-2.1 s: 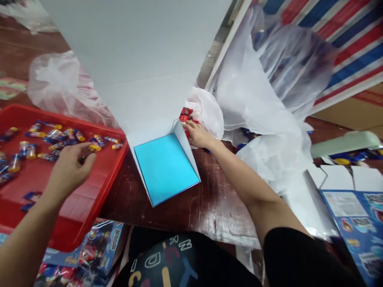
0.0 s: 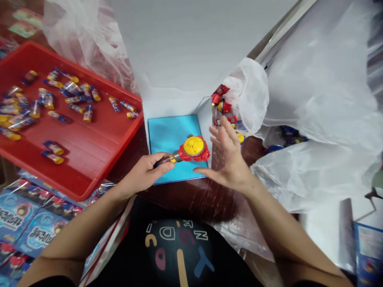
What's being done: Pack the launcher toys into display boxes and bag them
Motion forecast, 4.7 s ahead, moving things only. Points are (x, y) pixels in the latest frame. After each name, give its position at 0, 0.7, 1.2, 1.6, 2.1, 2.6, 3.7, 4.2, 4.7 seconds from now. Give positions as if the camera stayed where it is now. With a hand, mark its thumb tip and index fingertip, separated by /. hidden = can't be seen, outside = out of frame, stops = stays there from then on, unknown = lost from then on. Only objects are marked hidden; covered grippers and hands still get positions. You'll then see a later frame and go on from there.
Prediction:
red launcher toy with yellow top: (194, 148) (164, 119) (157, 117) stops
red launcher toy with yellow top: hidden hidden hidden (235, 117) (194, 171) (195, 172) (161, 141) (161, 138) (161, 138)
red launcher toy with yellow top: hidden hidden hidden hidden hidden hidden hidden (224, 101) (242, 124)
small blue tube with yellow cap: (168, 160) (154, 126) hidden hidden hidden hidden hidden hidden hidden
small blue tube with yellow cap: (132, 115) (132, 115) (132, 115) (130, 114) (158, 172) (164, 171) hidden hidden hidden
small blue tube with yellow cap: hidden hidden hidden hidden (125, 106) (125, 106) (125, 106) (125, 106) (102, 123)
left hand: (176, 165)/(176, 164) (181, 181)/(189, 172) (132, 142)/(135, 135) (130, 113)/(129, 109) (165, 176)/(168, 165) (163, 175)/(171, 164) (178, 180)/(186, 171) unknown
right hand: (191, 174)/(207, 132) (166, 126)/(160, 111) (222, 101)/(222, 95) (227, 122)/(233, 113) (183, 183)/(183, 163) (200, 181)/(186, 146) (168, 145)/(153, 135) (227, 102)/(223, 96) (241, 132)/(246, 115)

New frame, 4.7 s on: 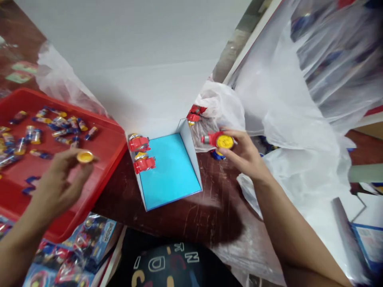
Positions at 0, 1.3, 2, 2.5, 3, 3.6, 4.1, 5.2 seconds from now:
red launcher toy with yellow top: (219, 141) (179, 196) (168, 176) (145, 188) (149, 185) stops
red launcher toy with yellow top: hidden hidden hidden hidden (193, 114) (197, 216) (190, 210) (154, 209)
small blue tube with yellow cap: (85, 157) (148, 207) (148, 186) hidden hidden hidden hidden hidden
small blue tube with yellow cap: hidden hidden hidden hidden hidden (156, 222) (163, 219) hidden
left hand: (99, 164)/(101, 153) (155, 216)/(153, 190) (142, 175)/(149, 165) (101, 166)/(104, 154) unknown
right hand: (217, 150)/(219, 135) (185, 200)/(179, 179) (177, 184)/(165, 172) (153, 190)/(140, 189) (192, 121)/(194, 110) (211, 255)/(203, 211) (203, 227)/(188, 199) (154, 224)/(146, 207)

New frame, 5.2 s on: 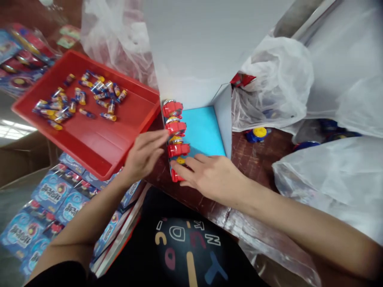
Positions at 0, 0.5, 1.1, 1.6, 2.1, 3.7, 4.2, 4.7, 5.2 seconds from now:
red launcher toy with yellow top: hidden (229, 77) (273, 105) (238, 133) (234, 145) (219, 103) stops
red launcher toy with yellow top: hidden hidden hidden hidden hidden (250, 95) (267, 135) (250, 167) (287, 148)
small blue tube with yellow cap: hidden (118, 113) (170, 119) (206, 135) (199, 148) hidden hidden hidden hidden
small blue tube with yellow cap: hidden hidden (124, 111) (124, 111) (124, 111) (116, 108) (176, 127) (210, 166) (209, 147)
left hand: (159, 147)/(167, 132) (119, 116)/(122, 114) (167, 127)/(175, 117) (201, 143)/(213, 122) (196, 155)/(210, 137) (126, 108)/(113, 100) (181, 133)/(177, 121) (202, 171)/(224, 163) (212, 155)/(222, 142)
right hand: (180, 181)/(174, 165) (238, 79)/(238, 73) (264, 106)/(284, 75) (226, 140)/(250, 110) (236, 164)/(256, 106) (249, 97)/(249, 86) (255, 142)/(259, 129) (220, 177)/(232, 167) (262, 177)/(306, 116)

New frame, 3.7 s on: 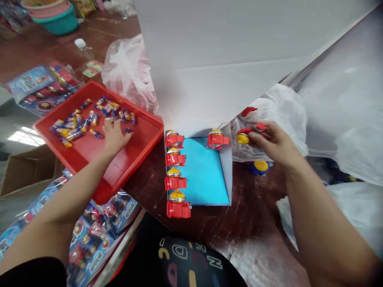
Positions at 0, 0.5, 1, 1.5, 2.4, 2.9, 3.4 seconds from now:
red launcher toy with yellow top: (218, 140) (218, 140) (218, 140) (218, 140) (226, 140) (221, 137) (221, 137)
red launcher toy with yellow top: (250, 133) (254, 187) (238, 214) (266, 206) (227, 169) (225, 159) (225, 159)
blue launcher toy with yellow top: (260, 167) (260, 167) (260, 167) (260, 167) (260, 167) (260, 167) (312, 190)
small blue tube with yellow cap: (126, 131) (176, 167) (207, 208) (205, 192) hidden hidden hidden
left hand: (135, 131)/(124, 123) (180, 172)/(178, 160) (199, 213)/(220, 210) (208, 201)/(218, 188) (226, 140)/(231, 141) (111, 126)/(102, 121) (131, 141)/(122, 119)
right hand: (249, 135)/(249, 124) (251, 194)/(254, 180) (216, 224)/(229, 213) (258, 234)/(290, 190) (228, 176)/(220, 162) unknown

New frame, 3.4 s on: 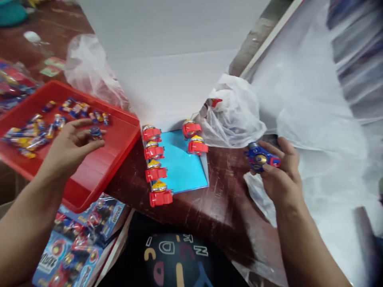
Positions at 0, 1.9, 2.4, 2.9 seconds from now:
blue launcher toy with yellow top: (262, 159) (168, 131) (174, 130) (174, 130)
blue launcher toy with yellow top: hidden hidden (280, 148) (282, 170)
left hand: (106, 141)/(93, 120) (148, 126)/(152, 123) unknown
right hand: (261, 163)/(277, 140) (163, 147)/(161, 132) (265, 153)/(274, 146) (254, 183)/(286, 153)

